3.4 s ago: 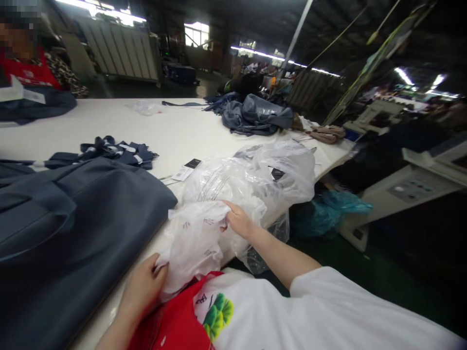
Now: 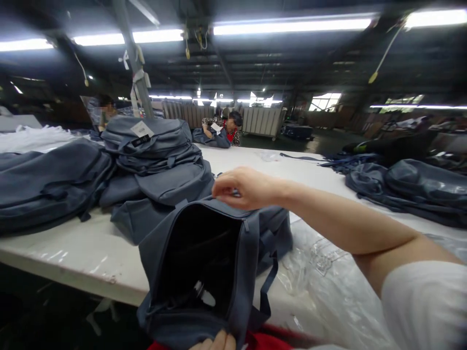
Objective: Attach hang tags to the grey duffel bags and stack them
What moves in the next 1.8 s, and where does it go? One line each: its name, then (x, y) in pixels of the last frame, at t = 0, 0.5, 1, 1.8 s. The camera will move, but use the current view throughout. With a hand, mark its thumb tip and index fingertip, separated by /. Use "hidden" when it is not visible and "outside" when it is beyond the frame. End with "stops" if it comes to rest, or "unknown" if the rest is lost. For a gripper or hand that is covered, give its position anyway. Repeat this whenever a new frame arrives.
grey duffel bag: (213, 260) (223, 250) (219, 254) (231, 243)
white cloth: (240, 338) (227, 271) (236, 298) outside
right hand: (221, 206)/(216, 204) (254, 220)/(247, 207) (269, 228)/(268, 221) (279, 208)/(277, 206)

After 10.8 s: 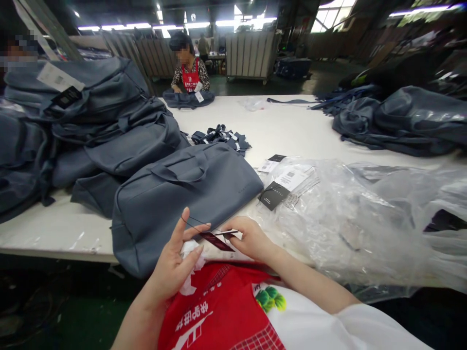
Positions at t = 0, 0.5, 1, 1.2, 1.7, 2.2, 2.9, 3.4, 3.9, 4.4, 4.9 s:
grey duffel bag: (182, 202) (182, 202) (182, 202) (182, 202) (182, 202) (182, 202) (182, 202) (182, 202) (182, 202) (182, 202) (174, 208)
white cloth: (191, 261) (196, 254) (193, 256) (199, 254) (192, 251) (193, 258) (179, 274) (208, 250) (203, 250) (178, 267) (154, 277)
black and white hang tags: (221, 238) (217, 256) (214, 258) (219, 257) (210, 262) (209, 261) (216, 264) (219, 241) (211, 270) (190, 276) (165, 288)
left hand: (199, 244)/(184, 211) (213, 251)/(180, 209) (201, 256)/(193, 212) (208, 254)/(193, 212) (200, 247)/(183, 212) (205, 251)/(181, 217) (198, 255)/(199, 246) (214, 248)/(206, 220) (212, 241)/(210, 228) (193, 239)/(196, 240) (161, 254)/(174, 260)
right hand: (233, 237)/(222, 234) (232, 247)/(220, 245) (235, 242)/(229, 242) (226, 253)/(221, 244) (213, 267)/(207, 263) (217, 260)/(207, 247) (230, 218)/(227, 226) (218, 217)/(218, 225) (219, 208)/(219, 214) (206, 211)/(208, 218) (180, 174)/(182, 182)

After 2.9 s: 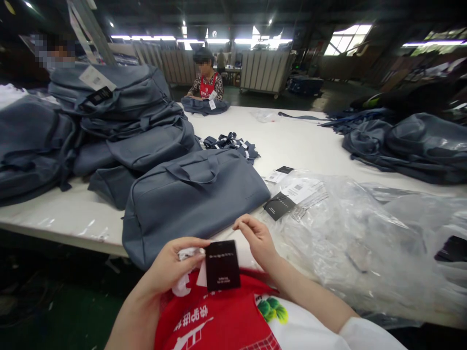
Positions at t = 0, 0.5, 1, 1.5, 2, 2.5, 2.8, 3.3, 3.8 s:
grey duffel bag: (193, 202) (193, 202) (193, 202) (193, 202) (199, 203) (177, 210) (188, 225) (188, 226) (194, 224)
white cloth: (186, 269) (216, 250) (210, 249) (186, 262) (161, 270) (140, 265) (188, 233) hidden hidden
black and white hang tags: (223, 264) (227, 242) (217, 270) (197, 273) (171, 282) (162, 273) (138, 252) (143, 261) (152, 270)
left hand: (206, 253)/(207, 246) (221, 249)/(216, 221) (219, 242)/(218, 229) (202, 237)/(204, 239) (171, 248)/(181, 256) (148, 238)/(159, 244) (180, 227)/(179, 199) (187, 239)/(195, 231) (200, 256)/(197, 244)
right hand: (240, 222)/(236, 228) (229, 218)/(227, 227) (231, 210)/(229, 216) (217, 212)/(218, 219) (194, 174)/(194, 183) (220, 183)/(220, 198) unknown

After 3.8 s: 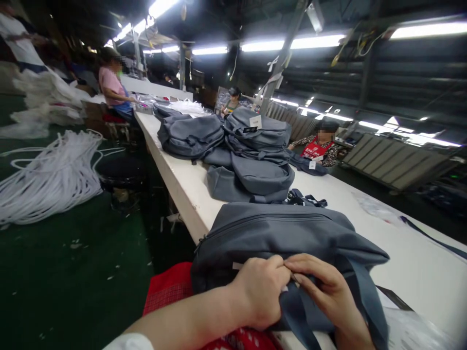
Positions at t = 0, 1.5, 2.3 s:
grey duffel bag: (288, 262) (278, 265) (281, 269)
black and white hang tags: (239, 265) (259, 261) (270, 248)
left hand: (290, 299)/(288, 283) (260, 227)/(265, 224) unknown
right hand: (294, 274)/(288, 270) (272, 307)/(267, 267) (273, 275)/(263, 257)

